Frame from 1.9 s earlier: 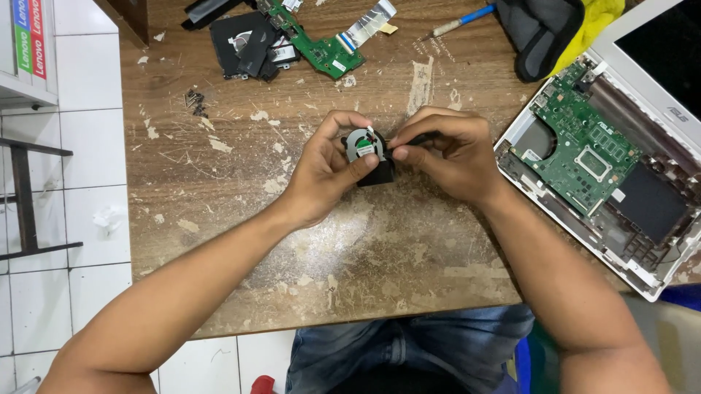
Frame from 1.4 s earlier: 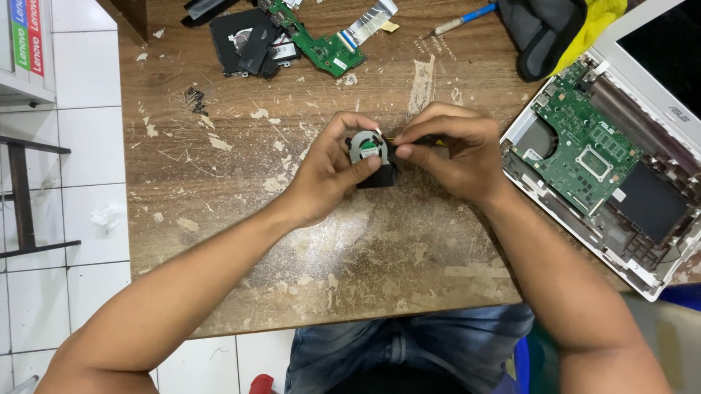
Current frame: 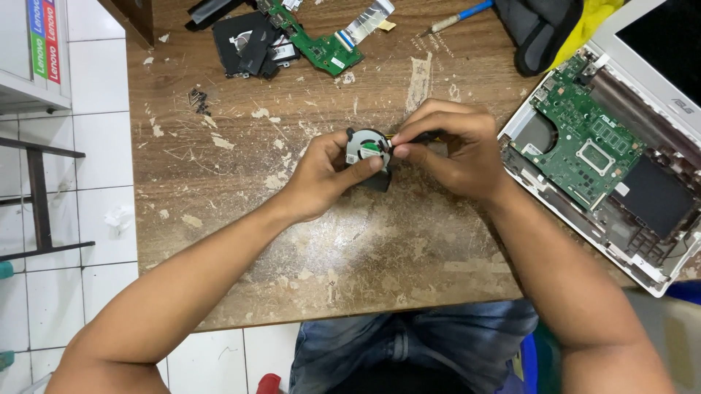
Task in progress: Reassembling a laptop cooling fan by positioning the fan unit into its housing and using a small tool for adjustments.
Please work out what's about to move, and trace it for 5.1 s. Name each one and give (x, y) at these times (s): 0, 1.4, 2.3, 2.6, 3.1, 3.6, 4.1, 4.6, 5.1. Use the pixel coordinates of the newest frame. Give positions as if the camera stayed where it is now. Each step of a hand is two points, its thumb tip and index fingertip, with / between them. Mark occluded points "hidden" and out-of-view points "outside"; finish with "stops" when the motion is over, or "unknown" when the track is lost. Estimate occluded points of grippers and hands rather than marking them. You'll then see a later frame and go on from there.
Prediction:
laptop cooling fan: (368, 156) (364, 154) (358, 142) (357, 148) (364, 157) stops
left hand: (382, 163)/(385, 154) (384, 166)/(382, 151) (372, 144)/(372, 128) (375, 152)/(362, 136) (380, 163)/(367, 151) (380, 160)/(364, 154) (383, 168)/(368, 160) stops
right hand: (391, 146)/(394, 142) (393, 141)/(394, 135) (388, 142)/(388, 134) (404, 130)/(397, 129) (391, 140)/(388, 134) (387, 145)/(384, 143) (396, 142)/(391, 141) (385, 153)/(383, 150) (403, 140)/(399, 138)

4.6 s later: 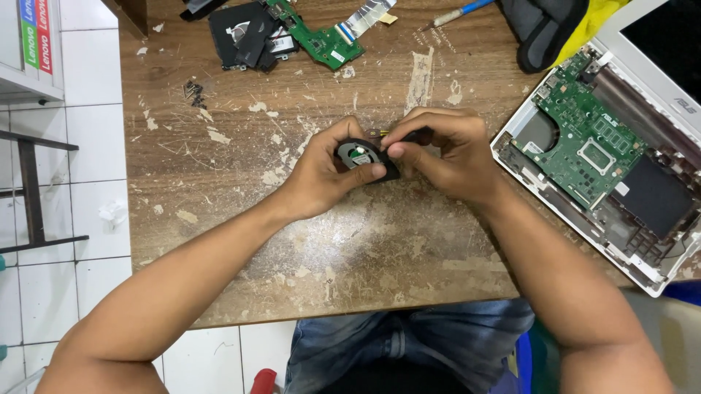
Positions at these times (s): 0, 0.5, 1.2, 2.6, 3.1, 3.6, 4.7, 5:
small black brush: (410, 139) (420, 131) (411, 138) (413, 133) (419, 131) (423, 129) (417, 135) (418, 134)
right hand: (386, 150)/(383, 146) (404, 136)/(400, 134) (386, 144)/(385, 141) (392, 135)/(391, 132) (398, 131)/(395, 128) (403, 132)/(400, 128) (393, 139)/(390, 136) (397, 137)/(392, 133)

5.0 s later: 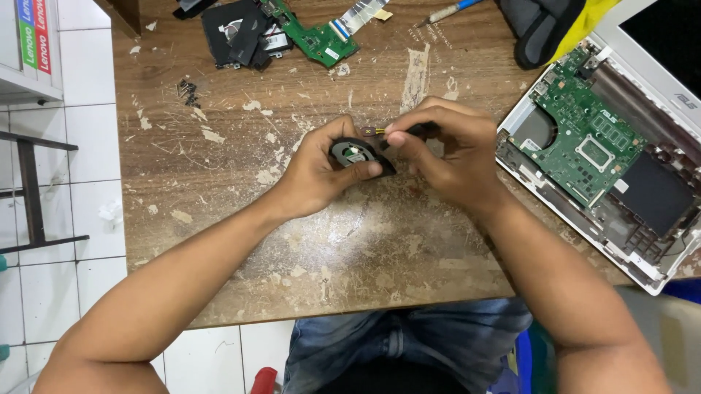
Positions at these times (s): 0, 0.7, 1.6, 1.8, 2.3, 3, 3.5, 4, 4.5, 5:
laptop cooling fan: (359, 156) (357, 155) (359, 156) (364, 158) (355, 144) (355, 136) (357, 139) (361, 145) (364, 147) (372, 140)
small black brush: (412, 132) (399, 147) (397, 147) (418, 126) (414, 146) (392, 189) stops
left hand: (383, 172)/(361, 162) (379, 168)/(358, 158) (378, 168)/(358, 156) (385, 174)/(369, 160) (363, 148)/(355, 151) (359, 144)/(352, 148) (356, 145)/(353, 149) (362, 147)/(357, 152) (363, 148)/(358, 155) (336, 138)/(362, 103)
right hand: (391, 135)/(386, 131) (373, 147)/(370, 143) (373, 145)/(372, 146) (396, 123)/(395, 125) (393, 148)/(383, 137) (383, 155)/(384, 139) (373, 169)/(379, 108) (371, 175)/(373, 101) (374, 178)/(376, 103) (382, 167)/(390, 98)

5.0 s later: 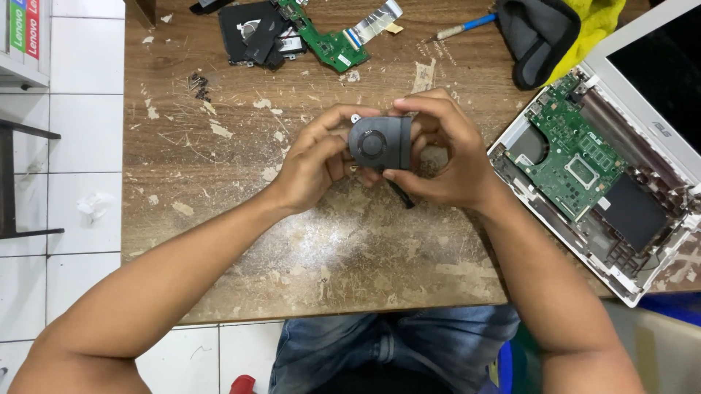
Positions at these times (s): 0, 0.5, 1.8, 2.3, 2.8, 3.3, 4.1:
laptop cooling fan: (380, 143) (374, 147) (375, 131) (377, 131) (380, 141) (381, 140) (361, 144)
yellow toothbrush: (477, 141) (477, 141) (477, 141) (477, 141) (477, 141) (477, 141) (417, 139)
left hand: (345, 139)/(372, 108) (372, 148)/(376, 139) (367, 151)/(369, 96) (380, 163)/(374, 108) (385, 176)/(379, 124) (384, 174)/(378, 120) (362, 146)/(371, 113)
right hand: (388, 170)/(401, 105) (380, 173)/(386, 112) (379, 162)/(376, 119) (389, 155)/(403, 134) (384, 169)/(380, 140) (385, 168)/(391, 124) (409, 148)/(407, 136)

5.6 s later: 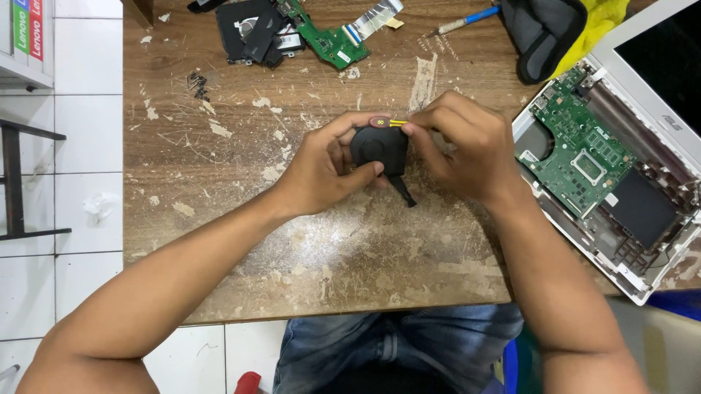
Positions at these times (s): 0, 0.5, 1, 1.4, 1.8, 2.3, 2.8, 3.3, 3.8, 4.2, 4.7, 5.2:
laptop cooling fan: (379, 149) (374, 149) (380, 167) (374, 154) (376, 160) (371, 165) (368, 139) (375, 150) (370, 144) (368, 144) (365, 139) (371, 145)
yellow toothbrush: (419, 127) (440, 121) (427, 142) (433, 140) (427, 138) (416, 140) (440, 129) (427, 141) stops
left hand: (380, 169)/(389, 119) (378, 151)/(373, 135) (385, 169)/(388, 152) (379, 157)/(382, 145) (385, 157)/(387, 146) (384, 167)/(385, 153) (374, 136)/(373, 124) (378, 154)/(379, 142) (374, 142)/(374, 132) (374, 144)/(373, 133) (369, 133)/(371, 123) (375, 146)/(375, 133)
right hand: (407, 124)/(411, 130) (423, 114)/(428, 121) (401, 138)/(409, 147) (407, 136)/(419, 145) (399, 133)/(410, 141) (391, 133)/(403, 139) (416, 124)/(429, 126) (399, 131)/(410, 142) (400, 133)/(414, 142) (398, 133)/(414, 143) (401, 132)/(414, 141) (404, 130)/(417, 138)

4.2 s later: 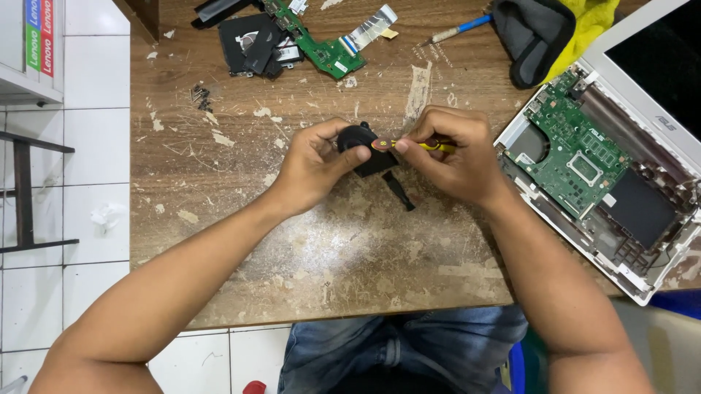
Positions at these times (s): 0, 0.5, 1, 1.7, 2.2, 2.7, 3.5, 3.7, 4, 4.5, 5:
left hand: (371, 150)/(370, 139) (366, 139)/(368, 130) (372, 152)/(372, 139) (362, 138)/(364, 129) (377, 159)/(376, 147) (379, 156)/(378, 141) (380, 158)/(382, 142) (379, 157)/(381, 141) (379, 157)/(380, 139) (381, 163)/(380, 145) (377, 148)/(375, 133)

